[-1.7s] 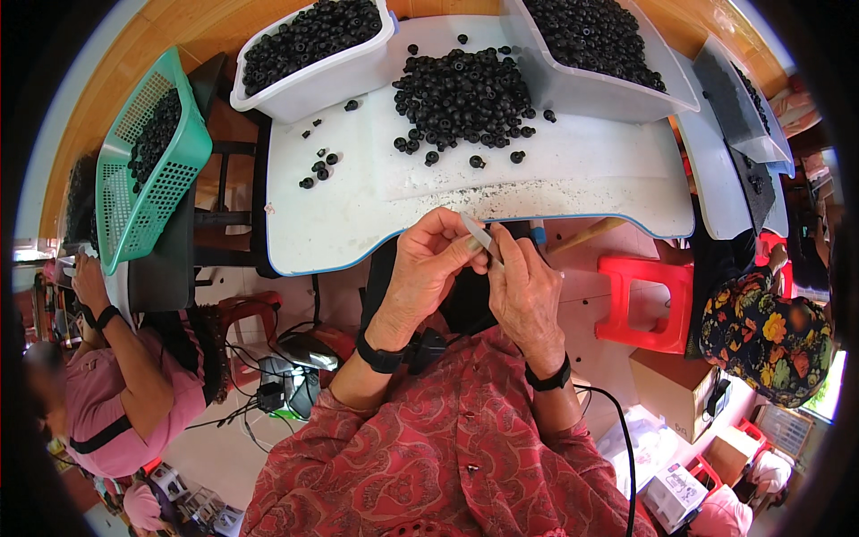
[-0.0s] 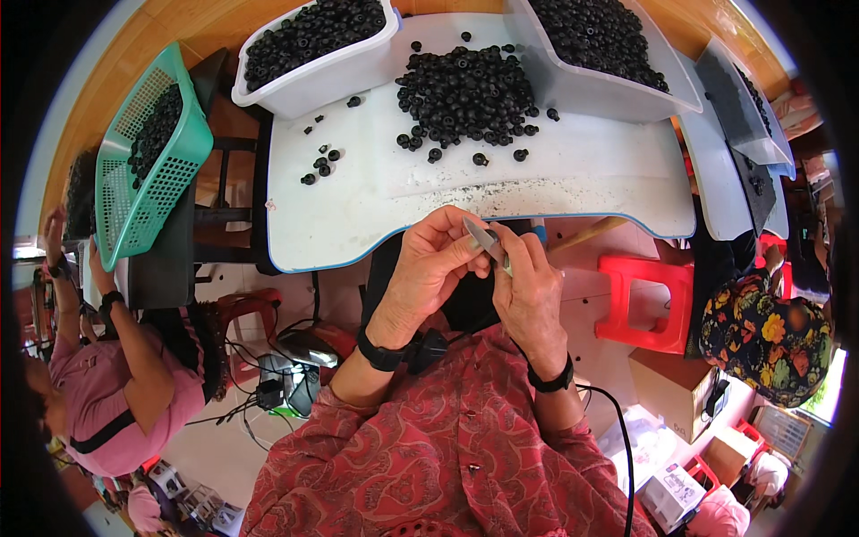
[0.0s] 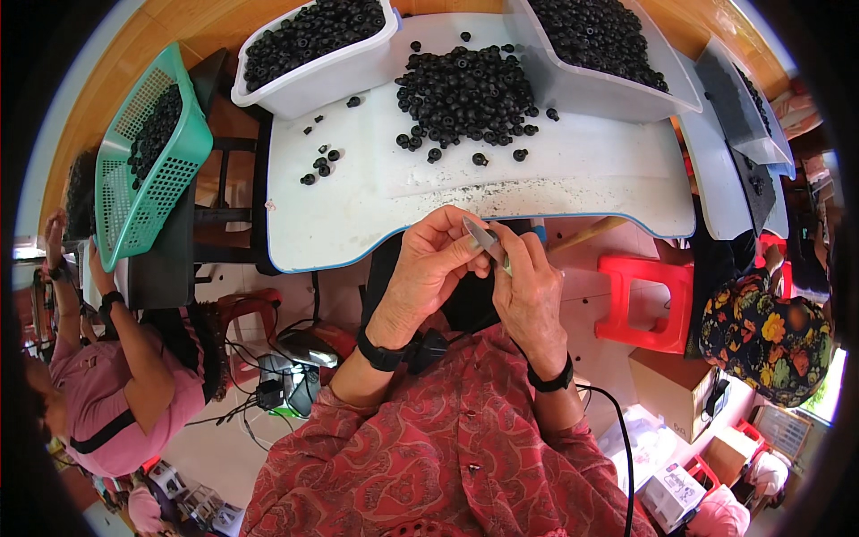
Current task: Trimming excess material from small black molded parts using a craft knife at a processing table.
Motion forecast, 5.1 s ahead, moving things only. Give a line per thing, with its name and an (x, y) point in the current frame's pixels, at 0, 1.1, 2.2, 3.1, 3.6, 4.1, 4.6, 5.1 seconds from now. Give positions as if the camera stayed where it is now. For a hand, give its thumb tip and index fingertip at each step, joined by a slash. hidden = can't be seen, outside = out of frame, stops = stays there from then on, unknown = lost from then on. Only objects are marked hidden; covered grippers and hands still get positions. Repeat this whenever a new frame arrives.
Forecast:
craft knife with pale green handle: (494, 248) (550, 242) (496, 253) (489, 248) (541, 243) (533, 228) (531, 223) (526, 226)
small black molded part: (491, 239) (495, 246) (490, 241) (480, 246) (488, 236) (488, 242) (352, 70) hidden
left hand: (473, 239)/(479, 225) (481, 239)/(485, 235) (470, 234)/(479, 228) (469, 239)/(468, 235) (474, 238)/(476, 230) (472, 239)/(476, 234) (342, 66)/(349, 72) (401, 138)/(395, 134)
right hand: (500, 258)/(498, 225) (513, 241)/(508, 250) (501, 260)/(495, 227) (499, 254)/(492, 242) (502, 240)/(491, 232) (501, 229)/(491, 238) (502, 220)/(494, 225) (499, 223)/(496, 229)

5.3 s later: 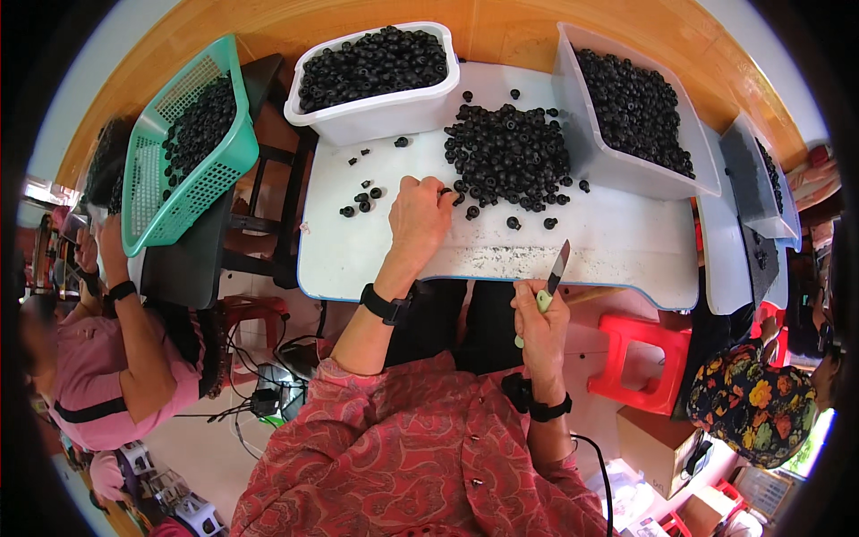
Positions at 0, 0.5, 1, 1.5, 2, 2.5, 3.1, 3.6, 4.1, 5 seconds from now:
craft knife with pale green handle: (548, 291) (544, 294) (561, 302) (568, 307) (520, 312) (517, 310) (532, 293) (571, 312) (536, 323) (532, 313)
small black molded part: (444, 192) (465, 208) (512, 287) (520, 304) (520, 302) (520, 311) (520, 324) (521, 304) (516, 304) hidden
left hand: (451, 196)/(439, 191) (463, 212)/(462, 203) (501, 286)/(508, 271) (507, 298)/(516, 291) (502, 292)/(512, 284) (503, 298)/(510, 287) (507, 313)/(512, 308) (507, 301)/(512, 295) (503, 299)/(509, 294) (449, 174)/(451, 180)
right hand: (523, 286)/(519, 289) (521, 288)/(517, 290) (529, 291)/(522, 286) (536, 302)/(528, 305) (523, 316)/(526, 283) (524, 316)/(525, 280) (534, 304)/(535, 279) (534, 305)/(527, 310) (525, 311)/(524, 290) (525, 309)/(525, 296)

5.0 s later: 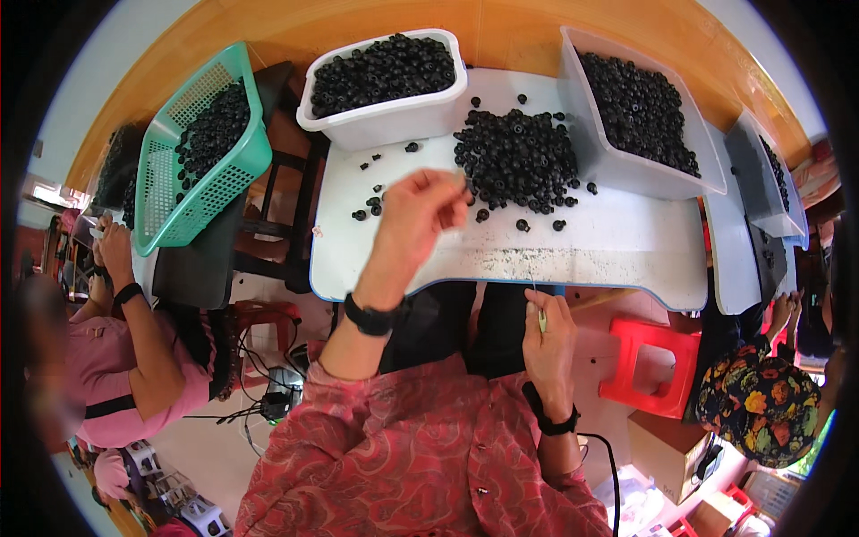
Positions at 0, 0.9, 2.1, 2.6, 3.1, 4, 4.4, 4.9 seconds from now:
craft knife with pale green handle: (541, 314) (538, 311) (573, 309) (579, 316) (579, 313) (527, 314) (528, 314) (563, 316)
small black molded part: (412, 148) (413, 145) (512, 267) (534, 299) (534, 308) (534, 305) (534, 309) (534, 313)
left hand: (457, 177)/(460, 183) (417, 158)/(410, 146) (500, 268)/(510, 249) (519, 297)/(531, 286) (520, 302)/(527, 292) (514, 299)/(524, 290) (515, 302)/(523, 293) (520, 310)/(525, 308)

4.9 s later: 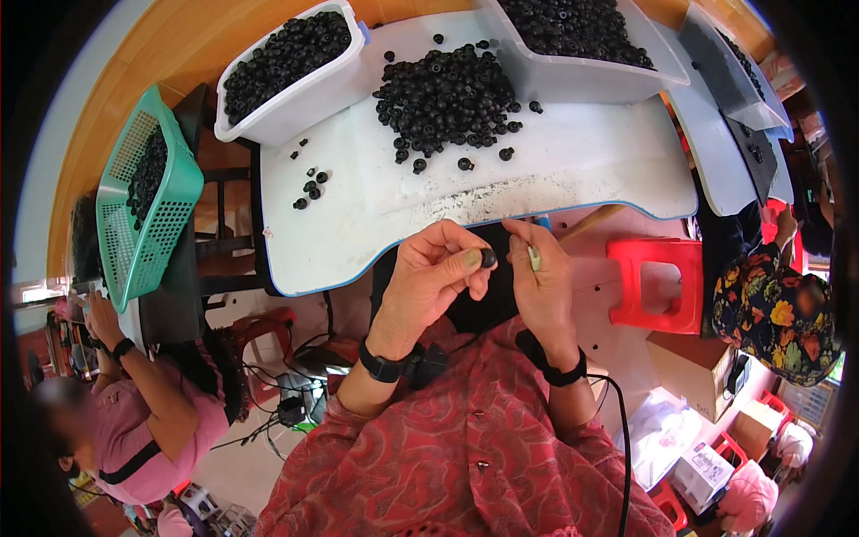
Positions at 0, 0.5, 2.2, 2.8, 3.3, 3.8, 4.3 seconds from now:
small black molded part: (487, 258) (489, 254) (479, 228) hidden hidden hidden hidden
small black molded part: (419, 165) (419, 165) (419, 165) (419, 165) (421, 166) (424, 169) (486, 234)
left hand: (473, 258)/(479, 254) (475, 254)/(477, 247) (467, 222)/(467, 223) (321, 118)/(328, 122) (431, 173)/(415, 170) (434, 172)/(423, 161) (470, 231)/(481, 218)
right hand: (515, 247)/(510, 228) (505, 251)/(503, 261) (499, 247)/(502, 247) (507, 240)/(506, 247) (498, 246)/(500, 248) (495, 248)/(499, 250) (500, 243)/(499, 235)

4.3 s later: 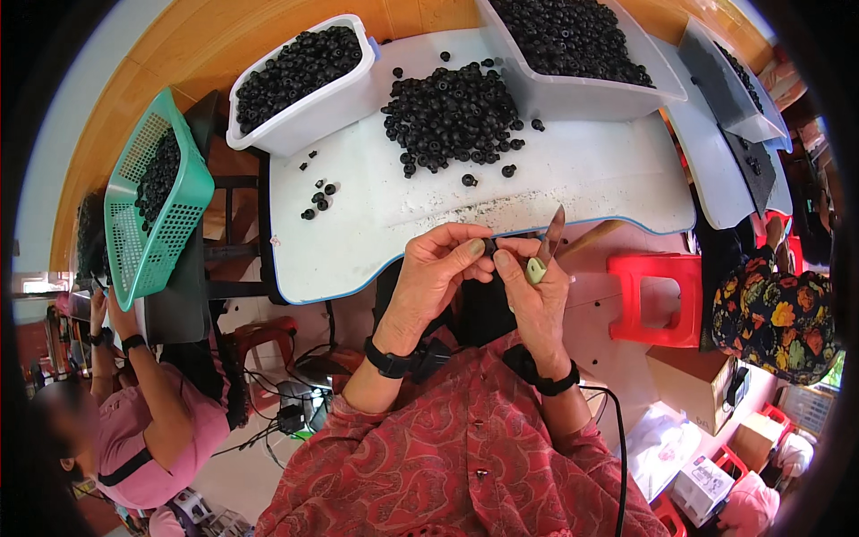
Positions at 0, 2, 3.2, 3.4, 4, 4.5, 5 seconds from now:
craft knife with pale green handle: (541, 260) (498, 275) (548, 263) (542, 262) stops
small black molded part: (490, 247) (499, 263) (494, 268) (478, 254) hidden hidden hidden
small black molded part: (468, 180) (468, 180) (468, 180) (468, 180) (468, 180) (468, 180) (480, 205)
left hand: (475, 244)/(485, 231) (481, 264)/(488, 255) (477, 254)/(487, 257) (464, 239)/(470, 248) (307, 125)/(314, 126) (461, 184)/(454, 178) (482, 188)/(467, 176)
right hand: (503, 256)/(502, 248) (509, 279)/(502, 241) (510, 263)/(508, 275) (505, 265)/(507, 273) stops

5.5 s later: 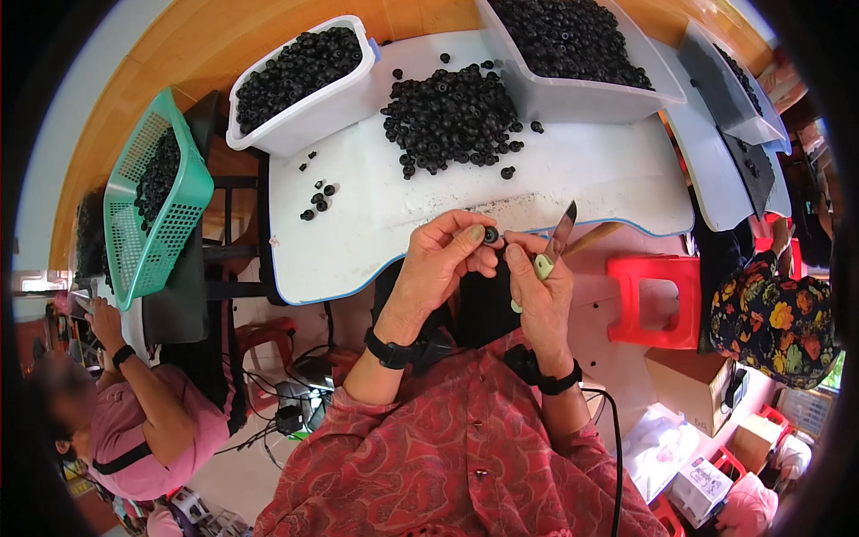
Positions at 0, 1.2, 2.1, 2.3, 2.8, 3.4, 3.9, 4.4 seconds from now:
craft knife with pale green handle: (549, 258) (503, 265) (503, 266) (502, 266) (542, 265) (553, 270) (499, 277) (503, 281)
small black molded part: (490, 235) (500, 255) (497, 259) (496, 262) (499, 271) (497, 271) (495, 271) (489, 273)
left hand: (476, 227)/(489, 220) (483, 249)/(499, 240) (484, 257)/(497, 245) (484, 258)/(492, 248) (487, 270)/(492, 267) (483, 265)/(487, 265) (482, 269)/(487, 259) (482, 278)/(486, 267)
right hand: (514, 250)/(509, 243) (510, 274)/(503, 242) (509, 273)/(502, 238) (509, 273)/(503, 239) (524, 256)/(523, 242) (513, 267)/(504, 272) (507, 284)/(499, 247) (505, 286)/(496, 250)

